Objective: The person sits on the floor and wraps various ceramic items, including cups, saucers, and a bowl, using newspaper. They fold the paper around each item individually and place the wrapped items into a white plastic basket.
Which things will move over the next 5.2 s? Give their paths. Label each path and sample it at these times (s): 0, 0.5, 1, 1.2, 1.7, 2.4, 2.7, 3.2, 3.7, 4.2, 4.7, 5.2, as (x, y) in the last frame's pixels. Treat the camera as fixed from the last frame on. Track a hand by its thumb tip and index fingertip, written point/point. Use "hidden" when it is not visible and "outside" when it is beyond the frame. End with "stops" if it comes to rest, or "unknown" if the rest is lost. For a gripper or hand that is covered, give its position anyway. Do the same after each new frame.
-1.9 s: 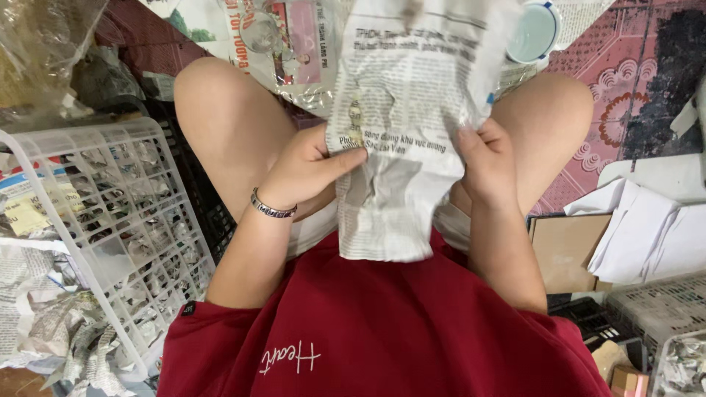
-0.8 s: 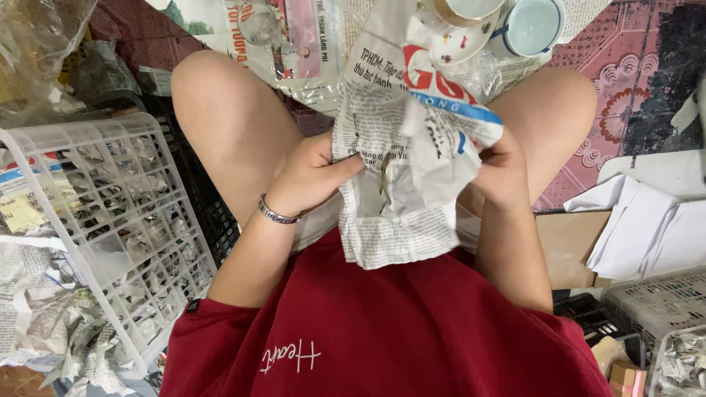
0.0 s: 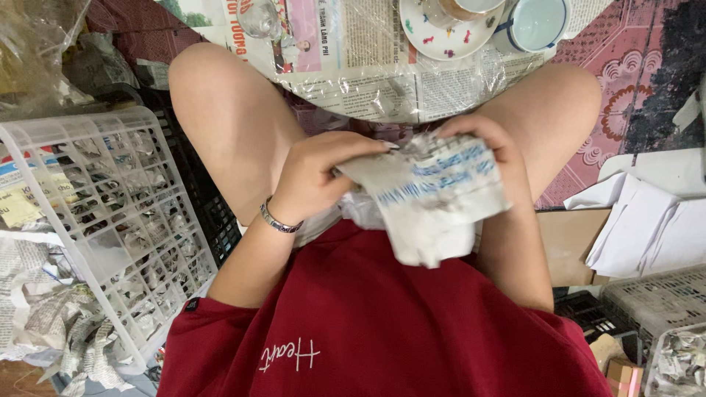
newspaper sheet with blue headline: (428, 193) (416, 157) (472, 148) (453, 154) (419, 152) (422, 150) (449, 82) (443, 20) outside (447, 26) (438, 4) outside
left hand: (358, 176)/(378, 144) (357, 152)/(363, 135) (390, 178)/(390, 122) (392, 145)/(396, 125) (357, 118)/(367, 118) (372, 102)/(395, 80) (360, 33)/(386, 14) (388, 33)/outside (385, 14)/outside (385, 22)/outside (358, 13)/outside outside
right hand: (455, 160)/(448, 134) (454, 163)/(445, 135) (503, 159)/(504, 134) (478, 162)/(479, 138) (460, 156)/(455, 143) (463, 105)/(456, 86) (532, 18)/outside outside outside (516, 7)/outside outside outside

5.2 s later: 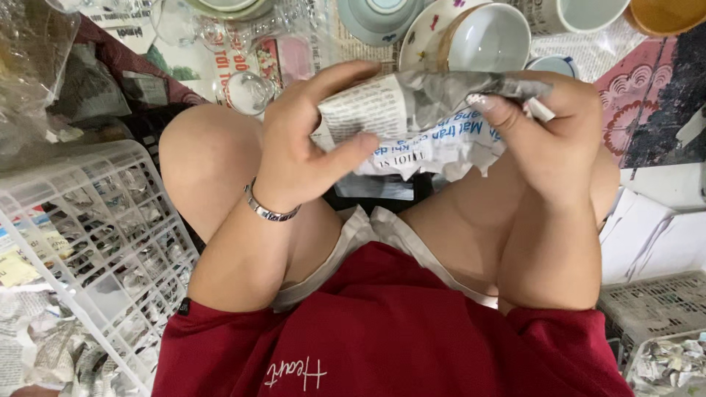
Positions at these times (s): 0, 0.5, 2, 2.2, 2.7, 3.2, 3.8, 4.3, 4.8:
newspaper sheet with blue headline: (425, 119) (403, 130) (419, 113) (424, 109) (417, 153) (440, 114) (413, 121) (393, 149) (417, 188)
left hand: (373, 136)/(364, 80) (323, 104)/(334, 94) (359, 142)/(367, 89) (362, 113)/(353, 96) (390, 167)/(371, 155) (406, 161)/(395, 136) (382, 129)/(393, 85) (392, 141)/(376, 61) (409, 165)/(399, 143)
right hand: (478, 112)/(484, 101) (468, 136)/(476, 80) (473, 137)/(476, 111) (505, 146)/(494, 116) (415, 172)/(447, 101) (464, 115)/(515, 50) (424, 129)/(416, 112) (407, 155)/(405, 143) (420, 188)/(419, 166)

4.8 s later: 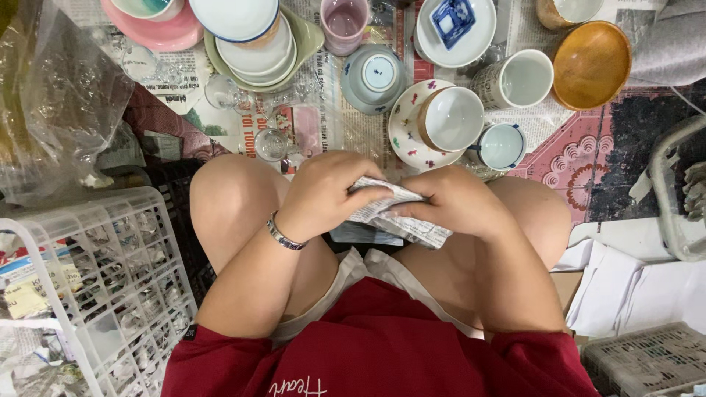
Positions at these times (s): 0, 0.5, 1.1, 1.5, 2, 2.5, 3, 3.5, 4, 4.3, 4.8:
newspaper sheet with blue headline: (397, 215) (381, 207) (385, 263) (383, 279) (389, 270) (376, 230) (371, 208) (361, 182) (337, 148) (338, 151) (330, 182)
small orange ceramic bowl with white interior: (451, 118) (451, 118) (451, 118) (451, 118) (451, 118) (451, 118) (451, 118) (451, 118) (433, 127) (413, 132) (336, 154)
left hand: (388, 192)/(379, 176) (350, 189)/(336, 157) (379, 254)/(378, 255) (387, 289)/(390, 281) (387, 279)/(385, 258) (372, 245)/(367, 217) (357, 211)/(354, 203) (338, 175)/(338, 181) (332, 154)/(334, 160) (330, 160)/(334, 171) (330, 191)/(330, 197)
right hand: (400, 217)/(398, 199) (432, 219)/(429, 208) (382, 328)/(382, 294) (386, 291)/(381, 255) (392, 273)/(393, 247) (383, 227)/(381, 217) (388, 201)/(384, 204) (395, 200)/(401, 186) (420, 171)/(428, 161) (404, 180)/(413, 171) (362, 163)/(356, 157)

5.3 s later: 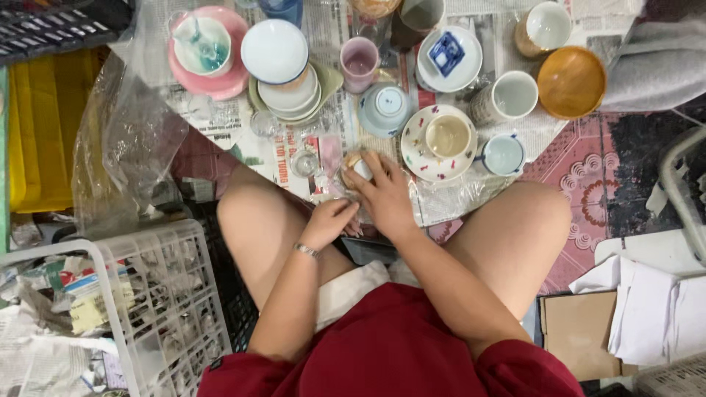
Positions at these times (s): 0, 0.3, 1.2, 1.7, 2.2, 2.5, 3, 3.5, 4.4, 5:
crumpled torn newspaper wrapping: hidden hidden outside outside (382, 25) (372, 193) (380, 231) (380, 233) (385, 227) (378, 245)
left hand: (359, 204)/(358, 213) (381, 232)/(370, 232) (374, 191)/(379, 183) (374, 196)/(381, 191) (365, 201)/(380, 190) (325, 211)/(370, 173) (369, 235)/(370, 197) (374, 238)/(371, 202) (349, 225)/(360, 193) (330, 210)/(360, 192)
right hand: (359, 191)/(347, 168) (361, 184)/(352, 159) outside outside unknown

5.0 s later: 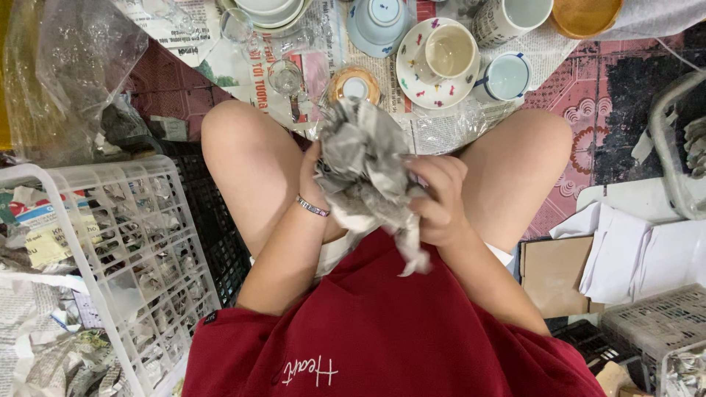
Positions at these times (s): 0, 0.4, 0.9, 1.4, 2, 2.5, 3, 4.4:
crumpled torn newspaper wrapping: (367, 171) (377, 174) (374, 192) (360, 194) (373, 190) (378, 191) (364, 193) (358, 186)
left hand: (315, 139)/(348, 120) (321, 149)/(335, 112) (322, 151)/(358, 127) (315, 141)/(354, 141) (342, 155)/(360, 131) (347, 151)/(366, 129) (361, 147)/(390, 137) (346, 144)/(358, 129)
right hand: (399, 202)/(412, 198) (412, 194)/(434, 133) (422, 154)/(420, 149) (458, 133)/(446, 133) (374, 212)/(373, 186) (395, 180)/(399, 174) (391, 185)/(404, 131) (384, 201)/(386, 190)

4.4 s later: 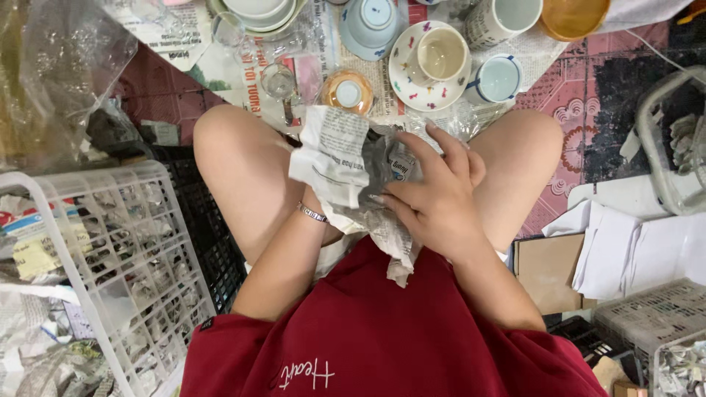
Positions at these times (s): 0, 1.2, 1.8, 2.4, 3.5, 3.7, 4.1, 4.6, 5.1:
crumpled torn newspaper wrapping: (359, 187) (368, 176) (357, 187) (339, 211) (393, 192) (378, 196) (368, 192) (338, 184) (326, 190)
small clear drinking glass: (383, 165) (602, 2) (589, 10) (589, 10) hidden hidden hidden hidden hidden
left hand: (345, 144)/(357, 130) (339, 152)/(342, 133) (338, 157)/(348, 133) (339, 173)/(355, 149) (359, 211)/(335, 153) (326, 176)/(318, 151) (305, 179)/(306, 172) (286, 163)/(295, 149) (271, 168)/(273, 151)
right hand: (385, 203)/(387, 192) (623, 16)/(635, 1) (446, 151)/(484, 110) (390, 216)/(376, 198) (429, 194)/(417, 147) (431, 191)/(410, 143) (434, 185)/(415, 142) (412, 192)/(400, 169) (411, 185)/(402, 161)

